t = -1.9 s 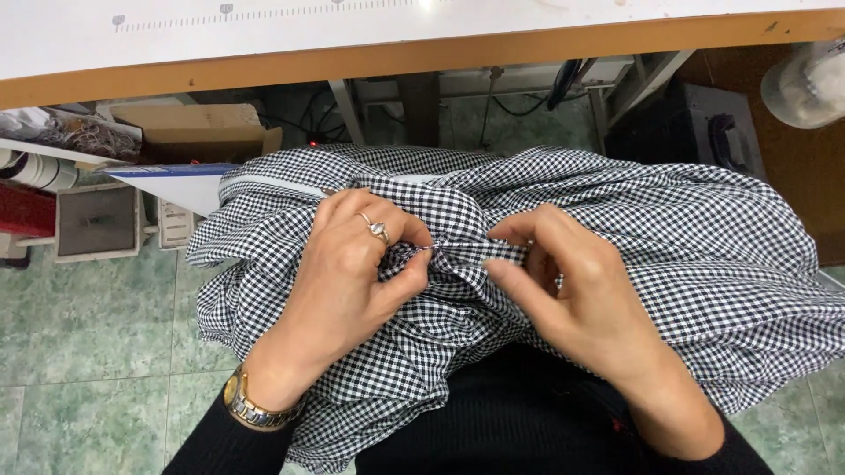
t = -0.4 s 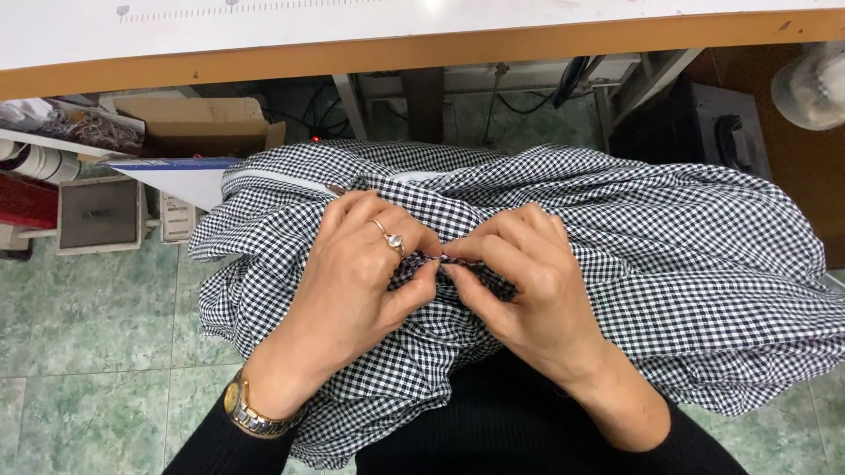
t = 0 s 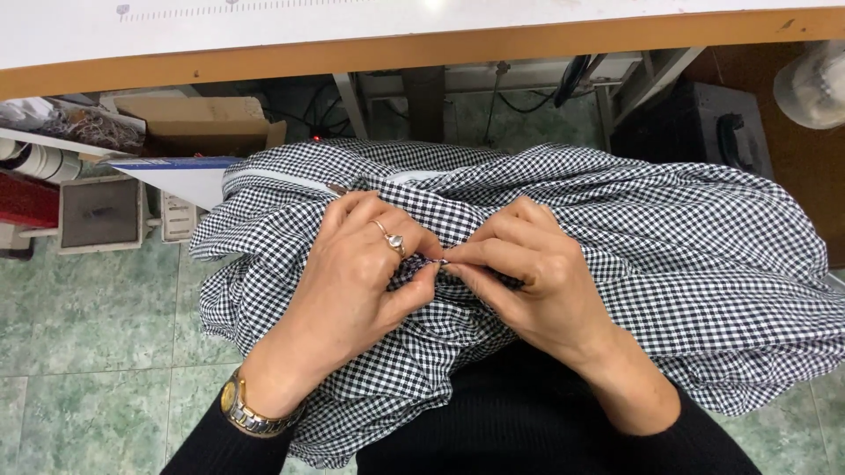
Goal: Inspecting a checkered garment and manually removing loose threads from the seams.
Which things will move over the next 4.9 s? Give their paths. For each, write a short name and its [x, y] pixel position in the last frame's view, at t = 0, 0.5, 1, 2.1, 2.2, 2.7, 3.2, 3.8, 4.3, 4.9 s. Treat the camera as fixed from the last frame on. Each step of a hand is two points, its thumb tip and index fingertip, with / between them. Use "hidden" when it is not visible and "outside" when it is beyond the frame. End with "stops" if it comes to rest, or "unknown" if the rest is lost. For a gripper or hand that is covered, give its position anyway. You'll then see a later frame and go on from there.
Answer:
left hand: [440, 264]/[431, 258] [441, 280]/[408, 250] [448, 280]/[431, 241] [444, 269]/[437, 269] [443, 268]/[435, 273] [443, 270]/[436, 270] [444, 267]/[439, 271] [446, 277]/[440, 278] [451, 297]/[447, 278] [377, 323]/[387, 307]
right hand: [446, 268]/[446, 258] [458, 255]/[460, 258] [464, 263]/[465, 263] [455, 274]/[453, 272] [455, 274]/[453, 272] [456, 276]/[452, 273] [457, 277]/[455, 273] [490, 264]/[476, 242] [485, 276]/[481, 270] [494, 333]/[486, 343]

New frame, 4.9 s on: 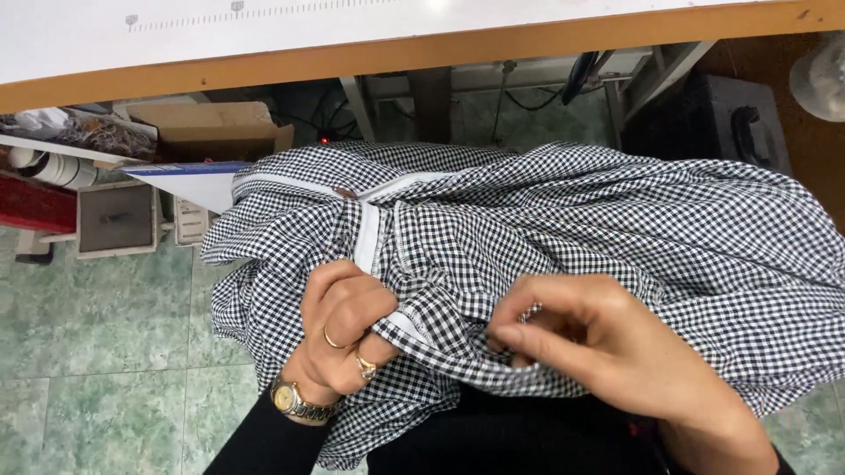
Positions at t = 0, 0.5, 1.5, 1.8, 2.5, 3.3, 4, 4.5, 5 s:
black and white checkered garment: [511, 261] [506, 265] [492, 266] [493, 266] [494, 266] [490, 265] [491, 264] [494, 265] [512, 269]
left hand: [383, 326]/[393, 310] [375, 352]/[379, 352] [373, 368]/[379, 341] [380, 368]/[390, 334] [378, 368]/[389, 337] [387, 370]/[397, 334] [390, 371]/[399, 337] [389, 339]/[398, 350] [392, 336]/[403, 343]
right hand: [500, 337]/[493, 347] [460, 315]/[471, 317] [472, 298]/[467, 291] [448, 304]/[458, 310] [469, 315]/[472, 316] [447, 303]/[473, 302] [448, 303]/[467, 307] [451, 297]/[466, 305] [493, 300]/[494, 308]

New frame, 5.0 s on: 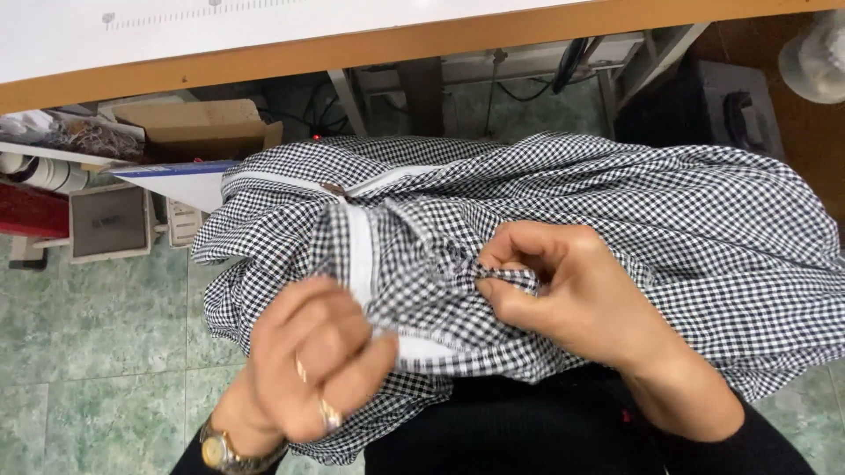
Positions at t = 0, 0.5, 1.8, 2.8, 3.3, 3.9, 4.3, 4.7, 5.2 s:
black and white checkered garment: [502, 255] [520, 255] [537, 253] [526, 252] [527, 252] [524, 250] [519, 250] stops
left hand: [383, 325]/[394, 332] [444, 337]/[441, 322] [476, 280]/[475, 274] [508, 306]/[499, 274] [494, 302]/[493, 289] [490, 310]/[508, 276] [495, 312]/[491, 280] [490, 304]/[491, 281] [491, 304]/[489, 275]
right hand: [484, 287]/[485, 295] [518, 293]/[526, 299] [519, 289]/[529, 293] [507, 293]/[514, 294] [513, 290]/[512, 287] [512, 299]/[513, 292] [505, 296]/[504, 290] stops

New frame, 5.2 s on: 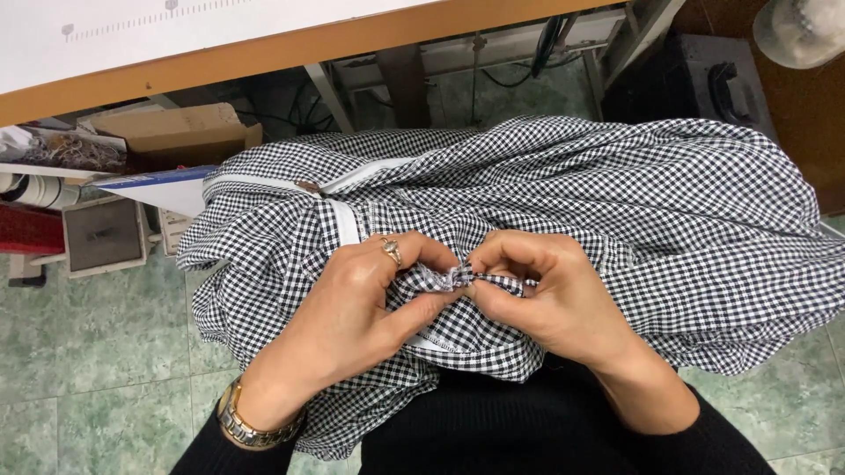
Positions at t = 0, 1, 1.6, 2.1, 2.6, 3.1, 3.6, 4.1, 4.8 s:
left hand: [455, 296]/[453, 267] [418, 291]/[406, 293] [464, 306]/[448, 275] [447, 287]/[437, 286] [455, 302]/[457, 282] [459, 299]/[461, 270] [459, 300]/[452, 281] [453, 294]/[451, 282] [420, 286]/[431, 281]
right hand: [469, 288]/[470, 286] [469, 286]/[473, 286] [470, 287]/[470, 287] [463, 289]/[465, 290] [465, 288]/[466, 285] [460, 292]/[458, 289] [460, 291]/[460, 287] [460, 293]/[458, 283] [507, 261]/[484, 251]

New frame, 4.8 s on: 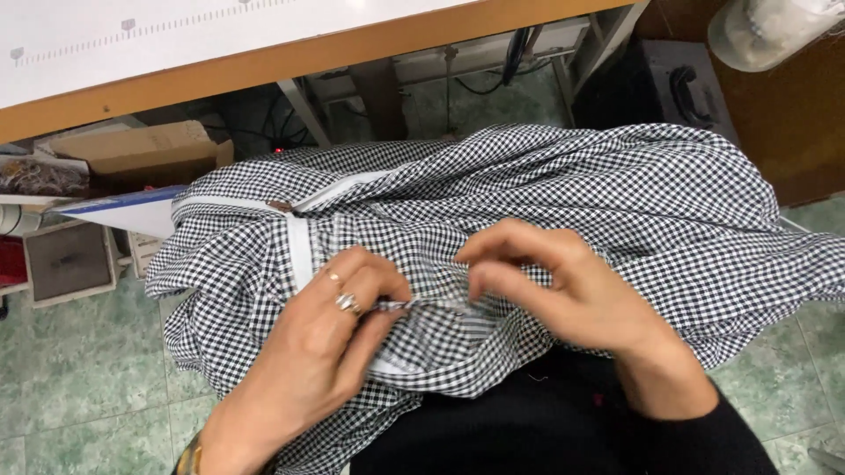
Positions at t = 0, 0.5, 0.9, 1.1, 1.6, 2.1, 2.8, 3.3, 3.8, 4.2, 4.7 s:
black and white checkered garment: [456, 255] [452, 257] [457, 256] [457, 253] [493, 255] [482, 262] [476, 251] [480, 249] [476, 248] [481, 247] [493, 248]
left hand: [395, 306]/[405, 300] [337, 316]/[348, 307] [327, 275]/[332, 268] [319, 280]/[324, 274] [277, 202]/[280, 208] [308, 242]/[312, 239] [332, 273]/[338, 275] [397, 273]/[407, 271] [388, 272]/[392, 266] [381, 270]/[380, 265] [380, 261]/[376, 263]
right hand: [481, 276]/[458, 266] [522, 347]/[502, 318] [566, 370]/[567, 371] [569, 329]/[550, 303] [686, 270]/[694, 256] [586, 308]/[580, 308] [650, 254]/[649, 257] [707, 252]/[686, 241] [741, 238]/[723, 235] [836, 223]/[818, 225] [813, 251]/[790, 239]

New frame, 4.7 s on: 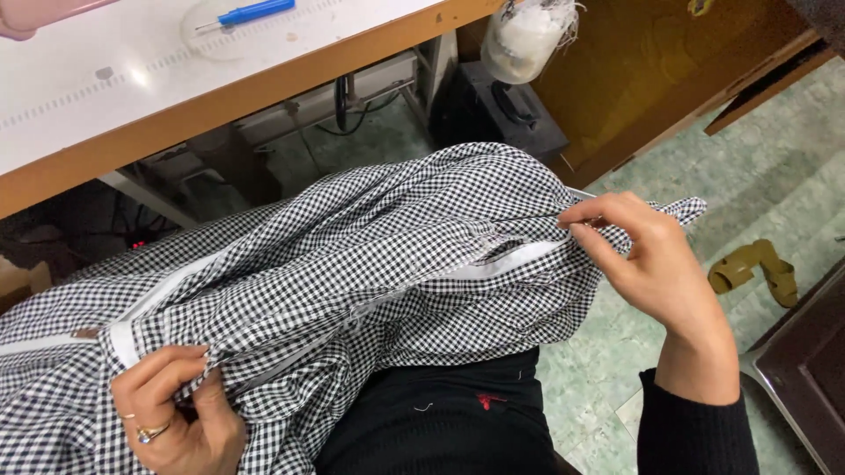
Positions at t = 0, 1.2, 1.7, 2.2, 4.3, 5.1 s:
black and white checkered garment: [317, 310] [331, 304] [376, 286] [378, 276] [359, 294] [331, 300]
left hand: [205, 361]/[202, 365] [178, 361]/[176, 367] unknown
right hand: [576, 228]/[562, 221] [570, 307]/[590, 306] [626, 218]/[632, 242] [587, 231]/[601, 246] [641, 197]/[638, 197] [631, 212]/[625, 204]

